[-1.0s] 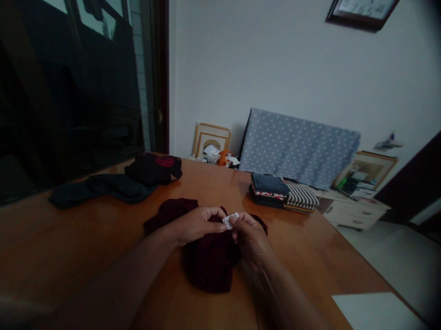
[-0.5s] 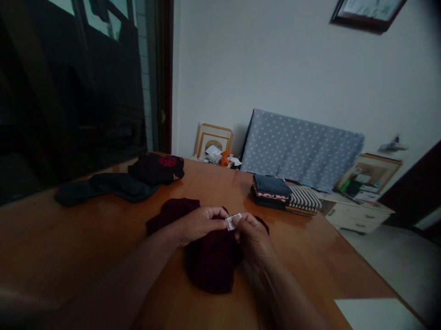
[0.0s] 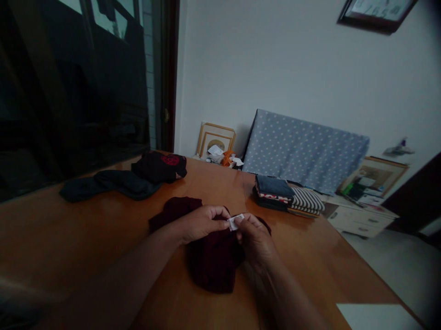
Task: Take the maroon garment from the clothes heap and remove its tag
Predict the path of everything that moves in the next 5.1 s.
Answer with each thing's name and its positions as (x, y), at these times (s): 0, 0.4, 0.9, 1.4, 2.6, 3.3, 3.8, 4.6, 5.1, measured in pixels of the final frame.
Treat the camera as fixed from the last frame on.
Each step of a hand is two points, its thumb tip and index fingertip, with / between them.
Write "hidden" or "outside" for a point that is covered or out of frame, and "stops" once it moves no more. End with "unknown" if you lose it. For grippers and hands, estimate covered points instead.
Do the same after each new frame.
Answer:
left hand: (234, 227)/(233, 226) (231, 223)/(231, 222) (231, 219)/(231, 215) (227, 218)/(229, 213) (227, 216)/(227, 212) (230, 221)/(230, 219) (232, 226)/(235, 223) (228, 216)/(226, 221) (228, 212)/(225, 220)
right hand: (239, 219)/(239, 226) (233, 222)/(234, 225) (232, 231)/(226, 223) (229, 233)/(222, 220) (226, 237)/(221, 221) (239, 218)/(234, 218) (240, 216)/(244, 229) (229, 224)/(228, 226) (233, 222)/(230, 226)

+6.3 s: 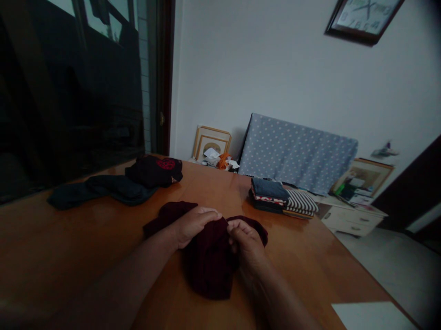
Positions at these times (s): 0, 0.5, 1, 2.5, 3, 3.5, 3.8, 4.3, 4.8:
left hand: (223, 217)/(221, 225) (224, 217)/(220, 225) (224, 221)/(221, 224) (226, 217)/(226, 202) (231, 230)/(227, 232) (224, 222)/(230, 224) (223, 222)/(231, 223) (223, 223)/(231, 221) (224, 224)/(232, 225)
right hand: (229, 227)/(228, 231) (230, 226)/(228, 230) (227, 229)/(225, 230) (234, 222)/(233, 225) (232, 225)/(231, 226) (230, 235)/(225, 227) (232, 238)/(226, 229) stops

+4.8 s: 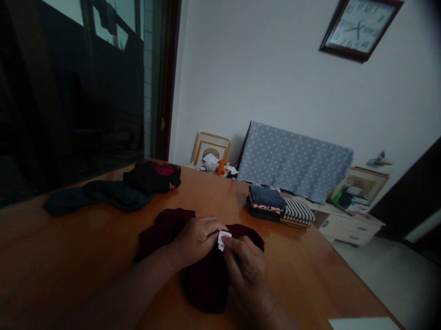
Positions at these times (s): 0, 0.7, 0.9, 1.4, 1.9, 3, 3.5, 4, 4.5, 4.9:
left hand: (221, 234)/(229, 235) (221, 234)/(231, 232) (225, 236)/(231, 238) (229, 246)/(232, 247) (228, 246)/(233, 248) (226, 250)/(231, 249) (224, 237)/(225, 238) (221, 238)/(219, 244) (218, 234)/(214, 243) (218, 227)/(213, 235)
right hand: (229, 251)/(222, 242) (229, 251)/(222, 245) (230, 243)/(226, 240) (233, 234)/(235, 244) (232, 235)/(236, 245) (232, 236)/(236, 245) (230, 236)/(232, 237) (225, 240)/(223, 241) (226, 236)/(225, 244) (230, 235)/(228, 240)

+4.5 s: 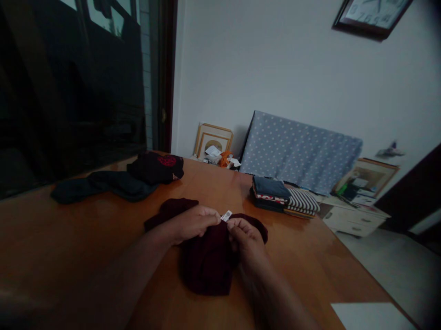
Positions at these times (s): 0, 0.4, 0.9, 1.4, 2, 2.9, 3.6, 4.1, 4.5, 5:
maroon garment: (207, 251) (208, 249) (206, 235) (203, 235) (236, 238) (213, 248) (214, 227) (213, 240) (210, 245) (210, 246)
left hand: (222, 221)/(218, 230) (222, 214)/(217, 223) (191, 185)/(190, 188) (184, 178)/(180, 176) (209, 224)/(210, 227) (205, 236)/(203, 230) (149, 173)/(146, 172) (170, 180)/(164, 174) (214, 217)/(218, 210) (219, 215)/(220, 218)
right hand: (230, 224)/(229, 231) (233, 222)/(231, 227) (243, 216)/(243, 222) (225, 230)/(225, 232) (281, 209)/(270, 203) (222, 239)/(225, 233) (289, 212)/(283, 205) (275, 212)/(278, 210) (239, 220)/(239, 221) (236, 222)/(235, 219)

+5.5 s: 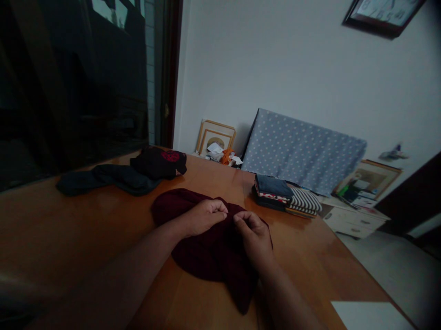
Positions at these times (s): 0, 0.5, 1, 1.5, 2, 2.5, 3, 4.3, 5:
maroon garment: (216, 244) (216, 244) (215, 246) (215, 246) (217, 245) (212, 243) (211, 240) (217, 244) (191, 329)
left hand: (227, 217)/(227, 219) (226, 216)/(226, 218) (233, 222)/(233, 224) (231, 222)/(232, 225) (230, 222)/(231, 223) (224, 220)/(229, 223) (212, 208)/(210, 206) (212, 184)/(207, 185) outside
right hand: (237, 219)/(236, 222) (243, 216)/(242, 220) (237, 217)/(236, 223) (237, 218)/(237, 223) (260, 211)/(261, 217) (246, 270)/(231, 273) (232, 246)/(223, 244) (259, 212)/(254, 207) outside

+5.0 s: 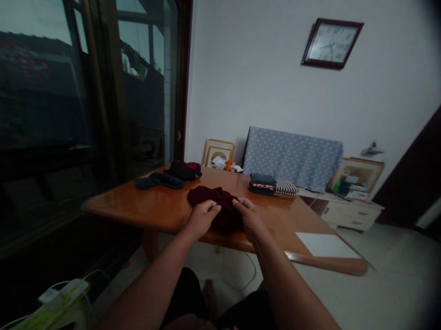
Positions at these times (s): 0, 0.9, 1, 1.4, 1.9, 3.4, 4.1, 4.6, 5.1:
maroon garment: (222, 206) (219, 212) (218, 213) (217, 215) (220, 215) (218, 214) (219, 216) (248, 221) (253, 220)
left hand: (222, 208)/(220, 214) (199, 202)/(206, 196) (199, 202)/(208, 198) (196, 204)/(209, 203) (215, 220)/(213, 219) (214, 221)/(217, 219) (233, 273)/(229, 277) (205, 210)/(204, 206) (217, 200)/(220, 198)
right hand: (234, 202)/(235, 204) (243, 216)/(244, 217) (241, 215)/(242, 216) (228, 224)/(229, 225) (238, 215)/(237, 214) (230, 221)/(230, 223) (224, 237)/(227, 239) unknown

